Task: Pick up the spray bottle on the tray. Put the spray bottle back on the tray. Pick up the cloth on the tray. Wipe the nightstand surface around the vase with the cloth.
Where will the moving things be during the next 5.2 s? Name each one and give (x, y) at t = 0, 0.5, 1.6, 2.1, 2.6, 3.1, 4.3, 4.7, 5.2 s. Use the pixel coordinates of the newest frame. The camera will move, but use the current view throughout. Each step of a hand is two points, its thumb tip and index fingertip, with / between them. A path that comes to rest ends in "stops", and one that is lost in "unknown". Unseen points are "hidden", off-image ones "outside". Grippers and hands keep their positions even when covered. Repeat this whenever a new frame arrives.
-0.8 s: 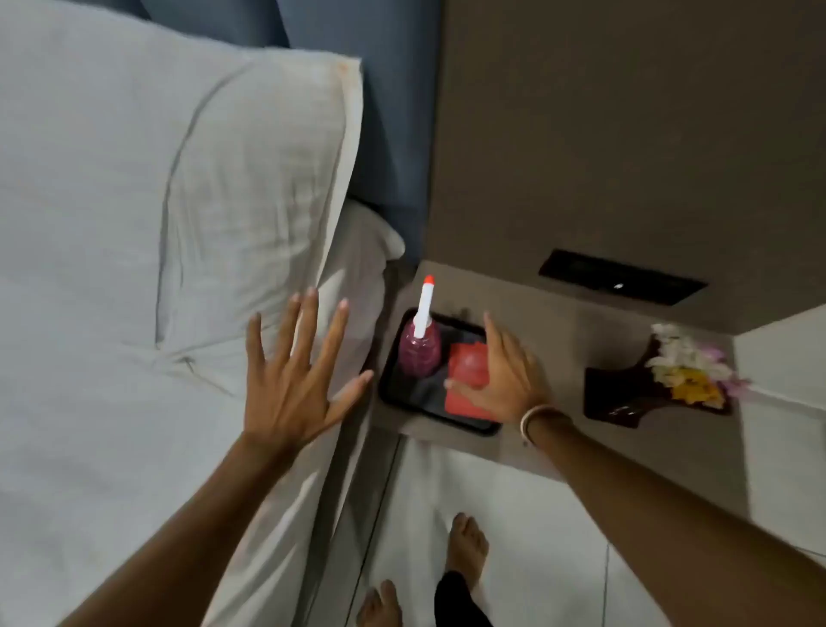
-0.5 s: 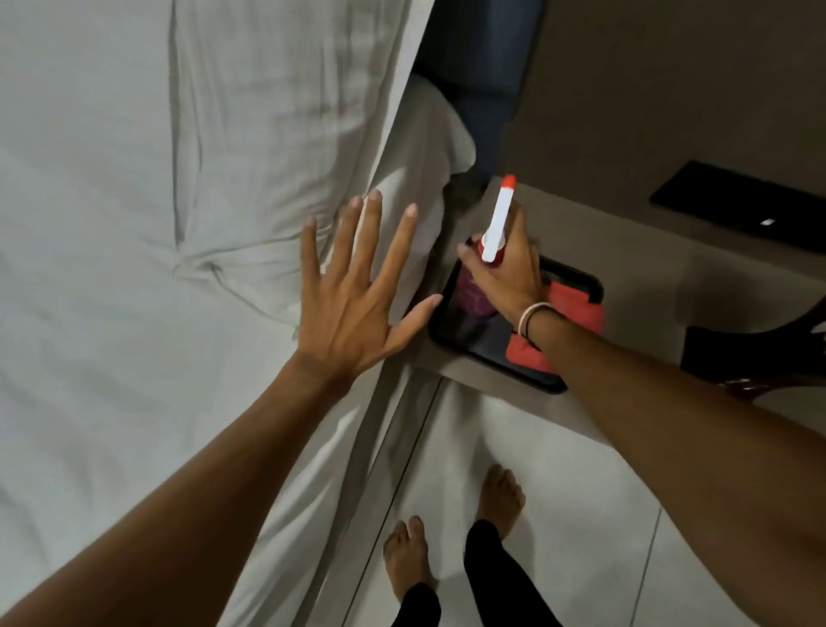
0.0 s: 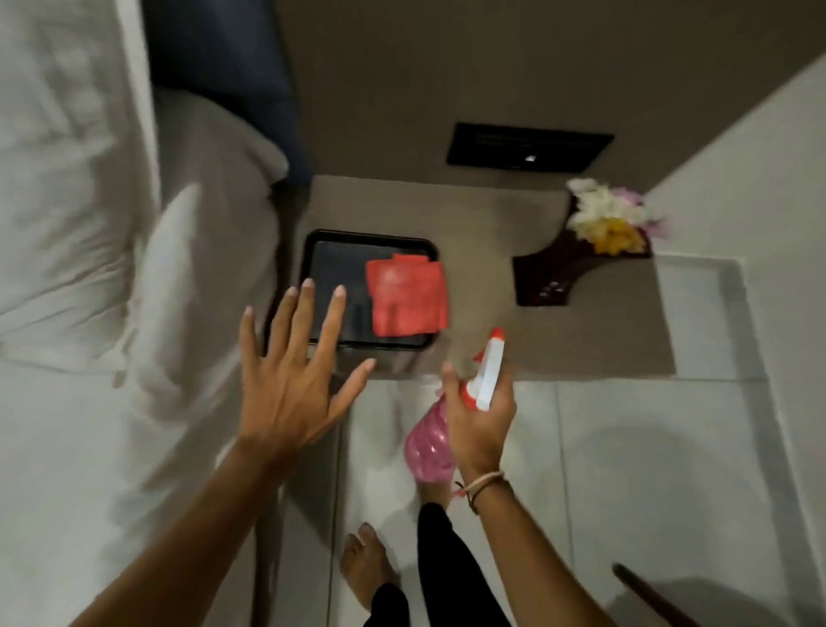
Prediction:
pink spray bottle: (445, 425) (492, 455) (453, 444) (330, 273) (341, 285) stops
red cloth: (407, 296) (407, 296) (407, 296) (407, 296) (407, 296) (415, 298) (623, 395) (646, 272) (598, 280)
left hand: (362, 358)/(330, 291) (385, 396)/(360, 330) (345, 409)/(307, 353) (312, 401)/(269, 360) (377, 363)/(362, 342) (417, 308)/(383, 306) (662, 270)/(664, 213) (647, 253)/(651, 209) (650, 263)/(653, 211)
right hand: (444, 366)/(474, 338) (502, 405)/(518, 405) (452, 390)/(488, 355) (295, 230)/(325, 203) (391, 302)/(409, 259) (457, 313)/(458, 303) (671, 390)/(632, 375) (664, 265)/(643, 260) (612, 271)/(588, 258)

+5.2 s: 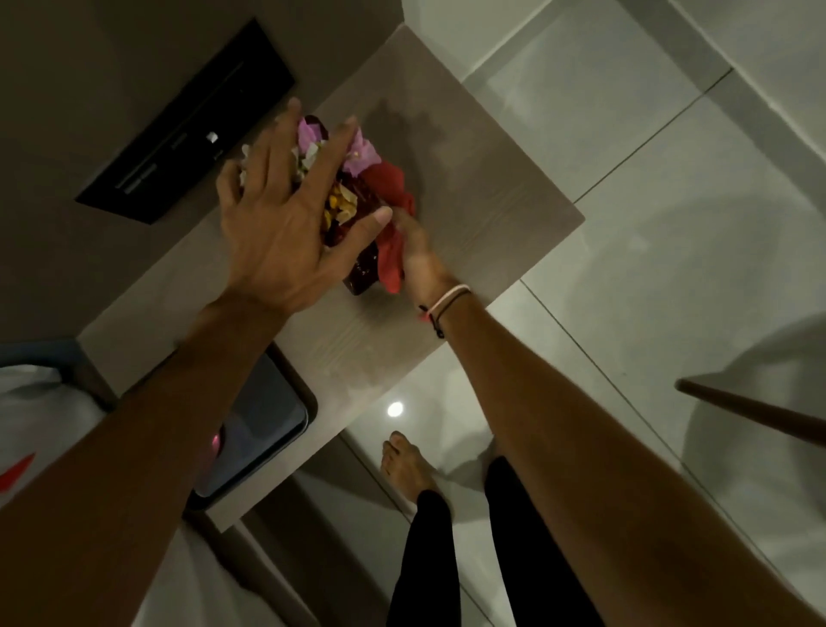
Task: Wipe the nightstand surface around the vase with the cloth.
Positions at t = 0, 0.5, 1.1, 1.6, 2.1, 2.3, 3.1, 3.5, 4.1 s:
red cloth: (391, 222) (363, 266) (446, 248) (389, 234) (322, 304) (328, 298) (324, 287) (396, 287) (519, 276)
right hand: (384, 211)/(360, 207) (401, 356)/(425, 344) (469, 319)/(476, 288) (361, 260)/(390, 226) (340, 308)/(326, 281) (328, 290)/(325, 255) (338, 288)/(328, 261) (422, 313)/(408, 281) (535, 282)/(526, 252)

